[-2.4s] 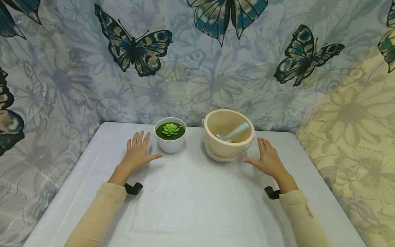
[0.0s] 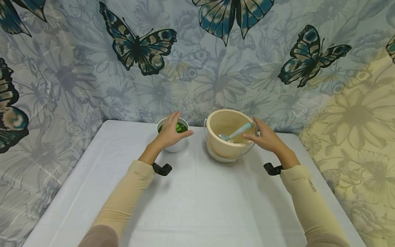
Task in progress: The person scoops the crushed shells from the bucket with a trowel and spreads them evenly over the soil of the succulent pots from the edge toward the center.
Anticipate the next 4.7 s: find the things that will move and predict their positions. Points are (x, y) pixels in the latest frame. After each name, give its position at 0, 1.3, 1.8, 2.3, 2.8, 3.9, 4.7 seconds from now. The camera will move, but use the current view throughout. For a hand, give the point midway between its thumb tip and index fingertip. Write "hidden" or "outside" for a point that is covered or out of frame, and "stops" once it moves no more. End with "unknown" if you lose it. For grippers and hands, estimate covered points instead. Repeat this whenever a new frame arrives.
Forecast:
light blue trowel: (235, 134) (235, 134) (236, 133) (235, 132) (230, 129) (234, 128) (227, 126)
left hand: (192, 120) (218, 127) stops
right hand: (255, 125) (251, 125) (253, 125) (250, 123) (242, 117) (240, 120) (235, 116)

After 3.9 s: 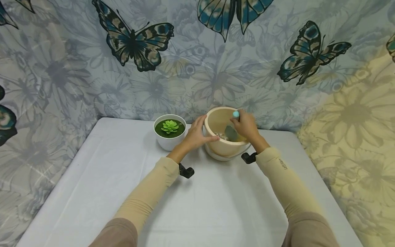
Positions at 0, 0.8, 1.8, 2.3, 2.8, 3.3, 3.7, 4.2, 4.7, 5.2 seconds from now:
light blue trowel: (233, 127) (226, 124) (224, 126) (225, 126) (226, 126) (226, 127) (230, 124) (233, 124) (238, 121) (241, 121)
scoopful of crushed shells: hidden hidden hidden hidden hidden hidden (214, 130) (216, 129) (220, 125) (223, 124)
right hand: (239, 118) (234, 114) (233, 114) (234, 115) (235, 115) (235, 115) (243, 111) (251, 112) (260, 109) (264, 109)

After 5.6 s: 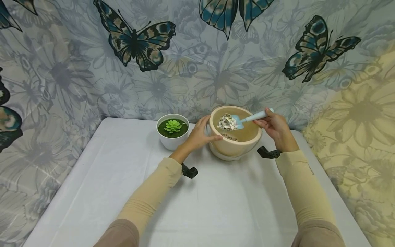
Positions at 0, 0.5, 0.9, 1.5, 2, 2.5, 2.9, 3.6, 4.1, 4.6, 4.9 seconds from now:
light blue trowel: (246, 119) (248, 118) (248, 117) (243, 111) (230, 107) (215, 106) (206, 108) (196, 110) (192, 113) (190, 114) (189, 114)
scoopful of crushed shells: (227, 122) (229, 121) (230, 119) (224, 114) (211, 111) (197, 108) (188, 111) (179, 114) (175, 117) (174, 119) (173, 121)
left hand: (221, 125) (221, 125) (215, 122) (203, 118) unknown
right hand: (271, 108) (274, 106) (275, 104) (271, 99) (257, 95) (242, 93) (232, 94) (220, 97) (215, 98) (212, 99) (210, 101)

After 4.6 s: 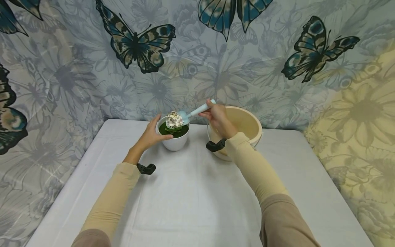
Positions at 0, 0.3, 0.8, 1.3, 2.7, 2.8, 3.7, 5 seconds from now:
light blue trowel: (190, 115) (189, 115) (188, 115) (188, 115) (185, 114) (185, 114) (183, 114) (181, 113)
scoopful of crushed shells: (174, 120) (173, 121) (172, 123) (171, 123) (169, 124) (169, 124) (167, 124) (165, 122)
right hand: (212, 100) (210, 101) (208, 102) (207, 100) (201, 99) (201, 98) (198, 100) (194, 101)

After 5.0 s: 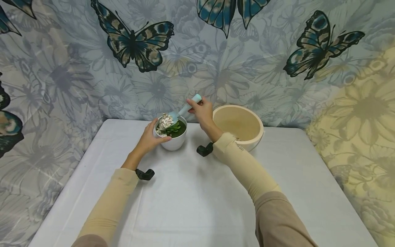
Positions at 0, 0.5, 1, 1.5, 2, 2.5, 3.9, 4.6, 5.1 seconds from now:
scoopful of crushed shells: (165, 122) (163, 124) (164, 124) (164, 124) (164, 124) (162, 124) (161, 126) (158, 128) (158, 128)

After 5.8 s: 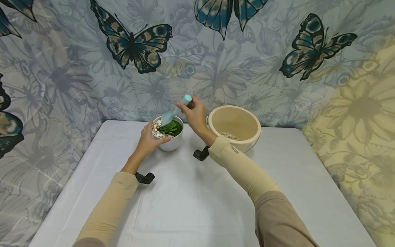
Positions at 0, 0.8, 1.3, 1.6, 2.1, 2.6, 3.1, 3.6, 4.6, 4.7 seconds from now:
light blue trowel: (174, 112) (178, 110) (183, 110) (187, 110) (194, 108) (201, 107) (213, 105) (233, 102) (239, 116) (239, 116)
right hand: (184, 102) (191, 98) (199, 98) (204, 98) (213, 96) (220, 94) (234, 91) (254, 87) (254, 102) (252, 104)

